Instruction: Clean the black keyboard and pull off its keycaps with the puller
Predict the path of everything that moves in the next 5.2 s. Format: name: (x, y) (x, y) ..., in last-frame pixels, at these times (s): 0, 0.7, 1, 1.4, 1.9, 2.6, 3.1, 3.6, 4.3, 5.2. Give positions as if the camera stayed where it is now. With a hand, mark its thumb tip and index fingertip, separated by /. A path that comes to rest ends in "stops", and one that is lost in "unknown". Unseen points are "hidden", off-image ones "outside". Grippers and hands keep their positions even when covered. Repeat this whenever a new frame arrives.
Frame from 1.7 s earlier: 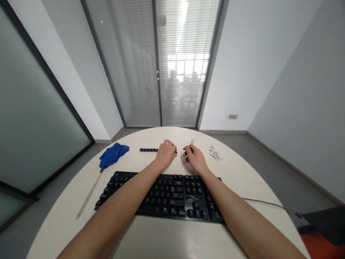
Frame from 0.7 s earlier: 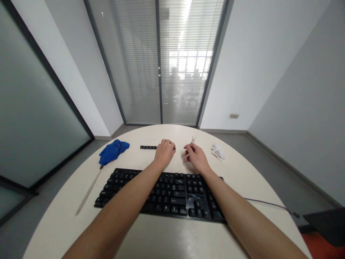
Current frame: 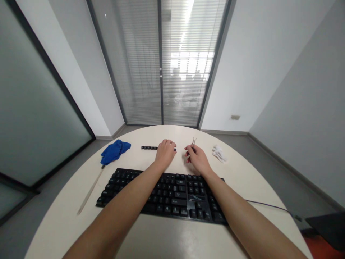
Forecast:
black wire keycap puller: (192, 147) (180, 161) (180, 161) (181, 167) (179, 163) (181, 161) (180, 161) (181, 161) (181, 159) (185, 157)
black keycap: hidden hidden hidden hidden (173, 176) (176, 174) (176, 174) (175, 173) (175, 171) (174, 159)
left hand: (176, 151)/(176, 147) (165, 176)/(170, 175) (167, 176)/(172, 174) (166, 176)/(170, 175) (173, 177)/(172, 175) (176, 177)/(177, 172) (176, 177)/(177, 171) (177, 177)/(178, 174) (175, 174)/(177, 170) (171, 171)/(169, 164)
right hand: (187, 145)/(184, 150) (176, 155)/(175, 162) (176, 157)/(175, 163) (171, 166)/(172, 173) (174, 158)/(176, 166) (176, 154)/(175, 163) (176, 155)/(172, 159) (177, 153)/(172, 159) (178, 151)/(174, 156) (175, 158)/(176, 159)

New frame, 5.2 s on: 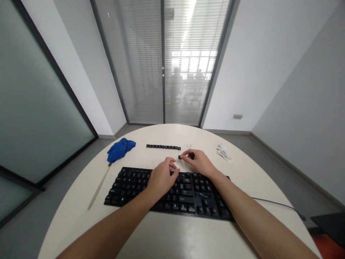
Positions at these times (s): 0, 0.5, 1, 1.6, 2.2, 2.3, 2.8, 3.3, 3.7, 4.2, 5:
black wire keycap puller: (191, 155) (195, 154) (191, 147) (189, 146) (200, 155) (200, 156) (206, 157) (200, 158) (198, 157) (194, 166) (195, 159)
black keycap: (180, 157) (186, 157) (185, 151) (183, 148) stops
left hand: (177, 169)/(175, 162) (176, 171)/(177, 166) (177, 171)/(178, 170) (177, 171)/(178, 170) (177, 171)/(178, 173) (177, 171)/(178, 173) (177, 172)/(178, 175) (178, 172)/(179, 175) (179, 173)/(179, 176) (179, 173)/(179, 177) (186, 177)/(183, 175)
right hand: (182, 157)/(182, 158) (188, 154)/(189, 156) (187, 150)/(188, 150) (184, 146)/(186, 147) (198, 147)/(194, 153) (199, 148)/(195, 155) (203, 147)/(201, 156) (197, 149)/(196, 157) (197, 149)/(193, 156) (185, 167)/(185, 172) (187, 160)/(187, 167)

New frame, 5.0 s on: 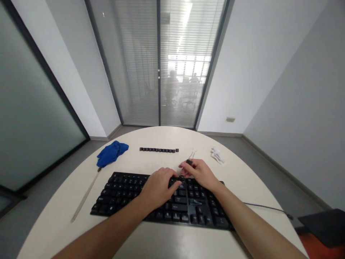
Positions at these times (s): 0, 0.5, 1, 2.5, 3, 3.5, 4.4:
black wire keycap puller: (189, 163) (188, 165) (187, 165) (188, 161) (191, 153) (186, 148) (186, 149)
black keycap: (181, 178) (181, 179) (181, 180) (183, 166) (187, 159) (181, 153) (180, 152)
left hand: (179, 182)/(177, 180) (178, 179)/(178, 177) (178, 182)/(181, 178) (173, 178)/(175, 173) stops
right hand: (181, 164)/(181, 171) (179, 167)/(176, 169) (179, 168)/(175, 165) (185, 163)/(185, 165) (189, 155)/(189, 156) (182, 149)/(184, 152) (183, 152)/(183, 151)

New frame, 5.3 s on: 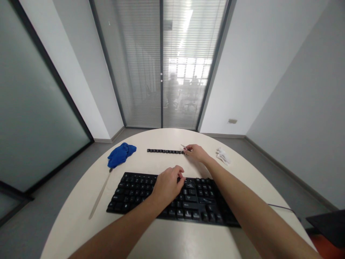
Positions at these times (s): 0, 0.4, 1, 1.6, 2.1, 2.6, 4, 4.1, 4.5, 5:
black wire keycap puller: (189, 149) (191, 150) (206, 150) (208, 169) (206, 174) (206, 169) (203, 173) (203, 174) (203, 173) (207, 169)
left hand: (182, 178)/(184, 173) (182, 178)/(183, 174) (182, 178)/(184, 173) (192, 188)/(192, 184) (191, 187)/(191, 184) (191, 187)/(192, 185) (192, 186)/(192, 180) (192, 186)/(193, 180) (194, 187)/(195, 183) (194, 185)/(193, 181)
right hand: (185, 151)/(184, 151) (188, 152)/(186, 151) (201, 148)/(197, 154) (206, 161)/(202, 167) (199, 174)/(197, 180) (200, 171)/(199, 178) (195, 177)/(193, 182) (196, 177)/(193, 181) (196, 176)/(193, 176) (199, 171)/(195, 170)

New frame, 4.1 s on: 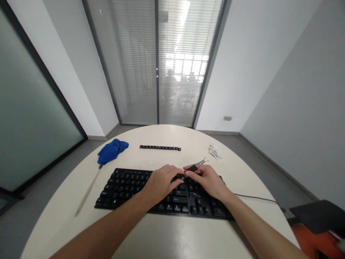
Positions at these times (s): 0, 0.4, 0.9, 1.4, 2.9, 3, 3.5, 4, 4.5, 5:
black wire keycap puller: (193, 168) (194, 168) (198, 164) (191, 173) (195, 152) (194, 150) (190, 148) (197, 142) (209, 161) (205, 164)
black keycap: (182, 177) (183, 178) (182, 177) (181, 175) (189, 155) (188, 153) (184, 149) stops
right hand: (186, 172)/(184, 176) (186, 171)/(184, 171) (190, 166)/(186, 165) (187, 174)/(179, 172) (191, 154)/(192, 156) (190, 152)/(191, 153) (185, 148)/(186, 149) (193, 139)/(189, 145) (198, 157)/(199, 160) (197, 161)/(197, 166)

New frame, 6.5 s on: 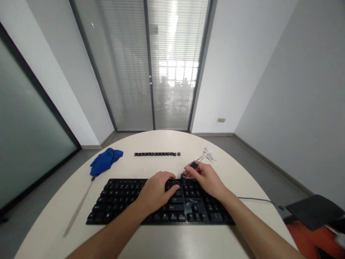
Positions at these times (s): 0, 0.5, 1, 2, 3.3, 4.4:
black wire keycap puller: (193, 165) (187, 171) (187, 172) (185, 170) (188, 169) (196, 166)
black keycap: (182, 177) (176, 179) (175, 180) (174, 180) (175, 177) (185, 168)
right hand: (186, 167)/(185, 172) (178, 173)/(176, 176) (178, 176)/(176, 180) (178, 173)/(176, 178) (180, 170)/(177, 170) (187, 168)/(187, 168)

